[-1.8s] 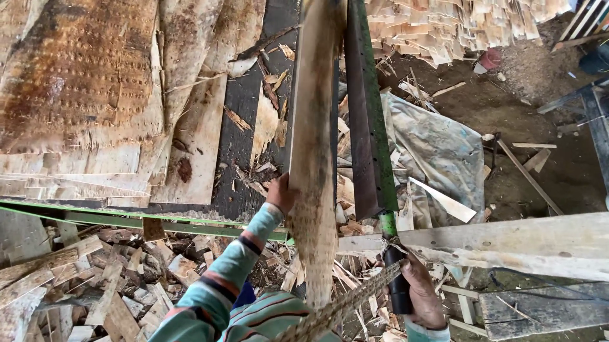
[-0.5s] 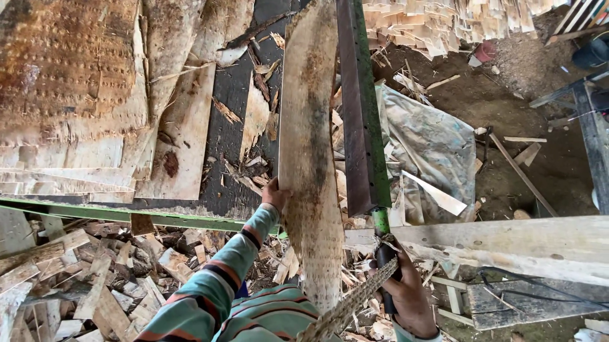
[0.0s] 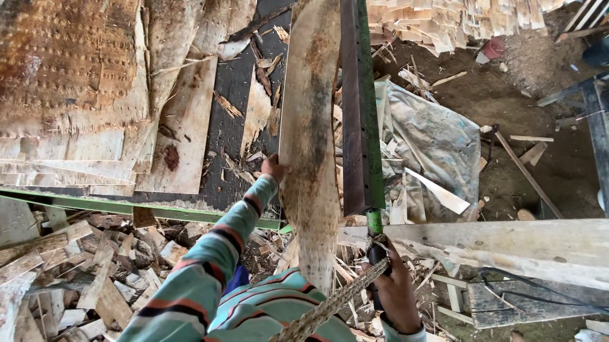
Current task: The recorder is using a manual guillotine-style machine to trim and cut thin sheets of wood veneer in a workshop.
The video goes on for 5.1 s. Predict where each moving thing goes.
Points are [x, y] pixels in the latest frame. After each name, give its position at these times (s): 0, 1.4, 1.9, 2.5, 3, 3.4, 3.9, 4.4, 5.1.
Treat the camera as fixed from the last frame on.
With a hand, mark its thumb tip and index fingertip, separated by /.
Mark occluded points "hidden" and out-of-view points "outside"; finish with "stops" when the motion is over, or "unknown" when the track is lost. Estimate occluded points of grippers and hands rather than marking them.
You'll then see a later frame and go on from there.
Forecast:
long wood veneer strip: [310, 133] [308, 125] [307, 132] [297, 129] [300, 132] [267, 117] [173, 134] [184, 146] [190, 141]
green guillotine blade lever with black handle: [362, 128] [361, 136] [348, 139] [368, 141] [373, 139] [373, 139] [377, 150] [388, 159] [385, 154]
left hand: [290, 167]/[281, 154] [287, 158]/[285, 147] [287, 159]/[282, 148] [278, 152]/[279, 147] [281, 159]/[282, 152] [246, 143]/[248, 139] [222, 159]/[228, 156] [238, 170]/[240, 168] [238, 162]/[235, 164]
right hand: [366, 265]/[374, 247] [370, 262]/[374, 252] [344, 271]/[353, 260] [379, 273]/[376, 251] [345, 262]/[350, 243] [351, 249]/[359, 231] [411, 267]/[395, 252] [382, 283]/[392, 256] [386, 266]/[391, 259]

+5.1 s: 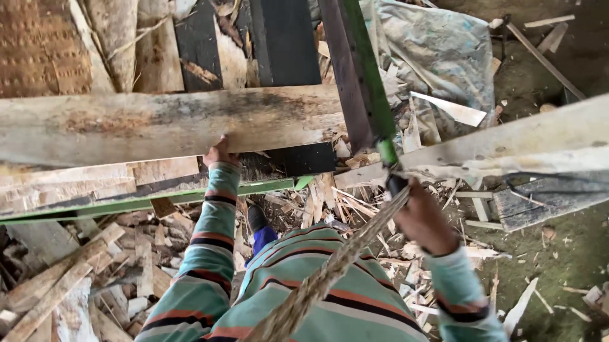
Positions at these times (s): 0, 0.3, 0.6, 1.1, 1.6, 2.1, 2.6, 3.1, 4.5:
long wood veneer strip: [167, 123] [159, 129] [150, 123] [201, 95] [231, 143] [175, 161] [185, 150] [86, 165] [278, 47]
green guillotine blade lever with black handle: [362, 81] [353, 79] [343, 78] [347, 81] [338, 71] [336, 74] [342, 75] [344, 65] [345, 72]
left hand: [221, 134]/[220, 138] [222, 135]/[221, 138] [222, 137]/[217, 136] [224, 151]/[228, 146] [210, 167]/[199, 153] [166, 173]/[162, 171] [161, 201]/[164, 200] outside [289, 172]/[271, 154]
right hand: [387, 200]/[390, 192] [379, 194]/[380, 190] [354, 213]/[362, 200] [374, 230]/[375, 216] [372, 216]/[371, 196] [378, 213]/[378, 205] [375, 211]/[380, 211] [369, 187]/[361, 180] [385, 211]/[382, 188]

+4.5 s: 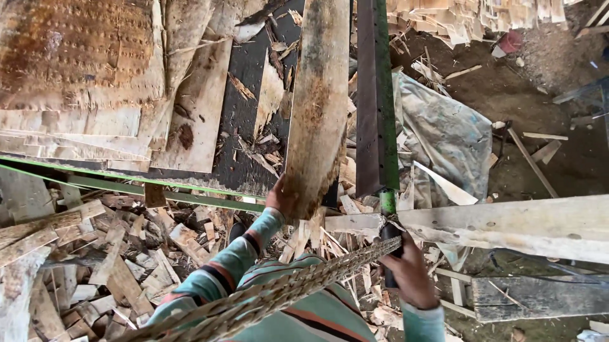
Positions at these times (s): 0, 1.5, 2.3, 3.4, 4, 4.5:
long wood veneer strip: [322, 81] [323, 70] [325, 69] [311, 94] [305, 91] [173, 106]
green guillotine blade lever with black handle: [376, 119] [365, 120] [355, 120] [382, 122] [382, 122] [377, 125]
left hand: [297, 193]/[285, 172] [298, 176]/[287, 158] [297, 175]/[287, 157] [301, 178]/[302, 174] [297, 132]/[302, 128] [235, 139]/[236, 139]
right hand: [384, 254]/[385, 232] [367, 248]/[370, 234] [338, 245]/[353, 232] [319, 221]/[316, 214] [331, 246]/[340, 233] [396, 233]/[386, 223]

